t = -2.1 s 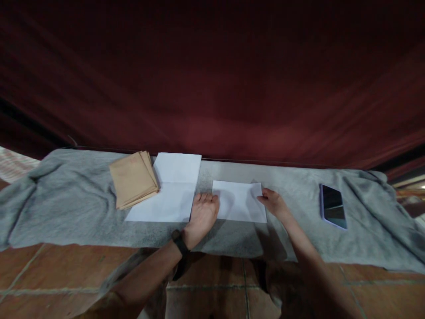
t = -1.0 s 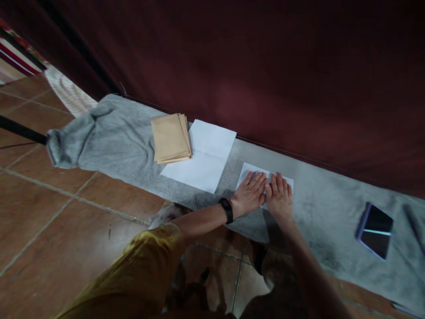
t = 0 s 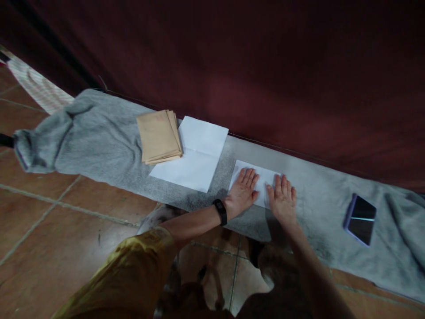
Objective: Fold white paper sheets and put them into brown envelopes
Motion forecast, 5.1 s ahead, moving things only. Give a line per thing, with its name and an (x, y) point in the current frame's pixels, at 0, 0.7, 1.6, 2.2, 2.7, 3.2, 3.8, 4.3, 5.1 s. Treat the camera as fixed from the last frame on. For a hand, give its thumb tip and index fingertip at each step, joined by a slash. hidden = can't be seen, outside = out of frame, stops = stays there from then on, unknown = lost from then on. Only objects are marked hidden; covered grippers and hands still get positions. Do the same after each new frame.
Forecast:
folded white paper sheet: (258, 185) (257, 185) (256, 184) (256, 182) (256, 183) (254, 183) (254, 187) (259, 172) (250, 190)
left hand: (258, 192)/(258, 176) (257, 187)/(252, 169) (251, 184)/(252, 169) (244, 179)/(241, 162) (253, 193)/(257, 178) (244, 167)/(246, 158) (243, 166)/(239, 169) (241, 174)/(236, 171) (261, 192)/(268, 184)
right hand: (268, 190)/(278, 177) (269, 188)/(278, 177) (260, 186)/(269, 174) (277, 190)/(287, 181) (261, 193)/(268, 180) (273, 192)/(280, 181) (280, 190)/(286, 178) (276, 197)/(272, 176) (258, 222)/(251, 201)

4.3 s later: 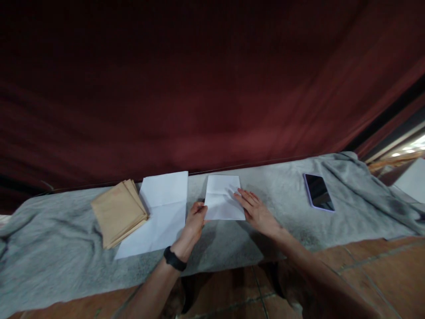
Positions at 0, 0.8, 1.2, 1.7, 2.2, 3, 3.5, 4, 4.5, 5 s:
folded white paper sheet: (224, 198) (226, 217) (225, 216) (224, 211) (225, 205) (224, 201) stops
left hand: (208, 207)/(205, 206) (234, 214)/(238, 203) (215, 210)/(222, 200) (213, 231)/(217, 225) (212, 207)/(212, 212) (210, 198)/(208, 202) (207, 201)/(207, 203) (207, 202)/(206, 203) (208, 202)/(205, 199) (233, 211)/(225, 196)
right hand: (249, 211)/(235, 195) (246, 246)/(229, 227) (244, 240)/(230, 230) (240, 222)/(235, 223) (241, 208)/(242, 212) (239, 199)/(242, 201) (238, 198)/(243, 199) (228, 206)/(227, 195) (226, 209)/(227, 195) (230, 210)/(227, 196)

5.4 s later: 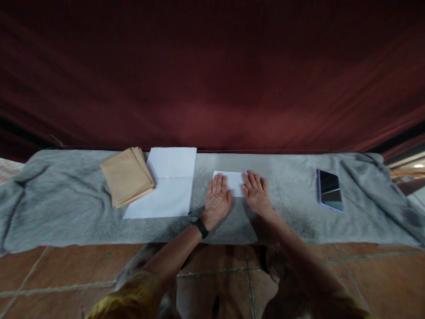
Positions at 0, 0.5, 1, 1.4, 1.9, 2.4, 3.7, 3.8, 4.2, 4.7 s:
left hand: (230, 192)/(225, 178) (230, 192)/(224, 178) (219, 188)/(214, 176) (238, 195)/(236, 182) (239, 195)/(235, 180) (240, 195)/(237, 182) (226, 197)/(233, 194) (225, 198)/(233, 194) (225, 190)/(229, 192) (221, 178)/(220, 174)
right hand: (244, 188)/(245, 176) (237, 195)/(236, 182) (246, 194)/(244, 181) (245, 194)/(244, 182) (243, 194)/(240, 182) (243, 190)/(242, 177) (237, 195)/(232, 185) (237, 198)/(232, 186) (245, 189)/(238, 183) (250, 176)/(248, 180)

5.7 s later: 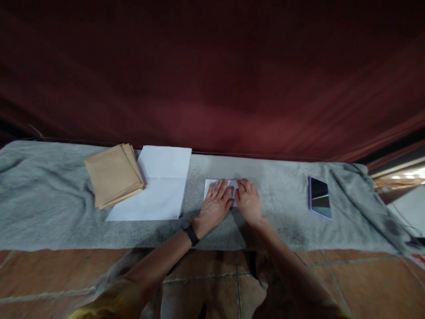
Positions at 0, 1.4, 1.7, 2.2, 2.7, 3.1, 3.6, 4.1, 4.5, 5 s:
left hand: (230, 200)/(232, 188) (240, 202)/(243, 191) (242, 206)/(243, 191) (245, 220)/(246, 203) (240, 227)/(244, 216) (225, 201)/(222, 186) (223, 200)/(213, 183) (224, 201)/(214, 183) (224, 201)/(214, 183) (227, 201)/(224, 186)
right hand: (238, 191)/(236, 182) (241, 217)/(236, 214) (249, 198)/(242, 195) (240, 192)/(234, 186) (235, 199)/(232, 186) (234, 200)/(233, 186) (238, 202)/(239, 187) (238, 212)/(237, 197) (240, 212)/(236, 204) (229, 212)/(229, 197)

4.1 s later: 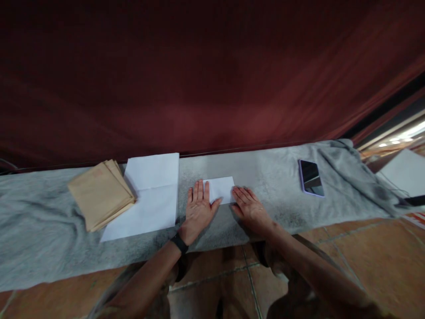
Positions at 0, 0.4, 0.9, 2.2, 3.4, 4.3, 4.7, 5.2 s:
folded white paper sheet: (217, 191) (217, 191) (216, 191) (219, 191) (225, 196) (224, 199) stops
left hand: (219, 200)/(207, 184) (219, 199)/(206, 183) (221, 199)/(217, 184) (209, 185)/(209, 184) (209, 200)/(206, 188) (231, 205)/(218, 190) (230, 207)/(222, 191) (240, 222)/(231, 202)
right hand: (234, 207)/(232, 193) (235, 207)/(231, 200) (226, 209)/(223, 194) (223, 206)/(220, 188) (241, 195)/(235, 187) (243, 195)/(237, 189) (222, 199)/(216, 190) (224, 201)/(219, 190)

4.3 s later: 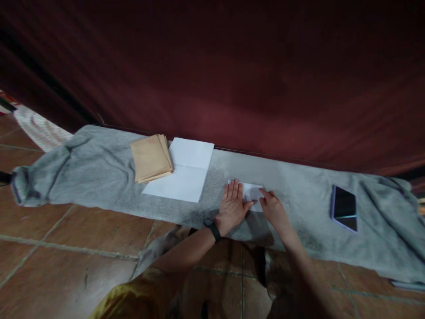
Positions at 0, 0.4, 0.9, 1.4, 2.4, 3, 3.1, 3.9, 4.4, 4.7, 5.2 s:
left hand: (251, 202)/(241, 185) (248, 204)/(245, 187) (255, 221)/(251, 200) (259, 229)/(250, 206) (243, 201)/(237, 185) (243, 200)/(235, 183) (243, 200)/(235, 183) (238, 196)/(230, 181) (240, 204)/(238, 188) (246, 220)/(247, 202) (245, 203)/(248, 195)
right hand: (264, 198)/(259, 190) (244, 193)/(239, 185) (245, 197)/(242, 186) (244, 199)/(243, 186) (245, 199)/(246, 185) (255, 198)/(264, 187) (255, 198)/(262, 186) (245, 202)/(253, 188) (245, 202)/(252, 188) (248, 201)/(252, 188) (246, 197)/(243, 188)

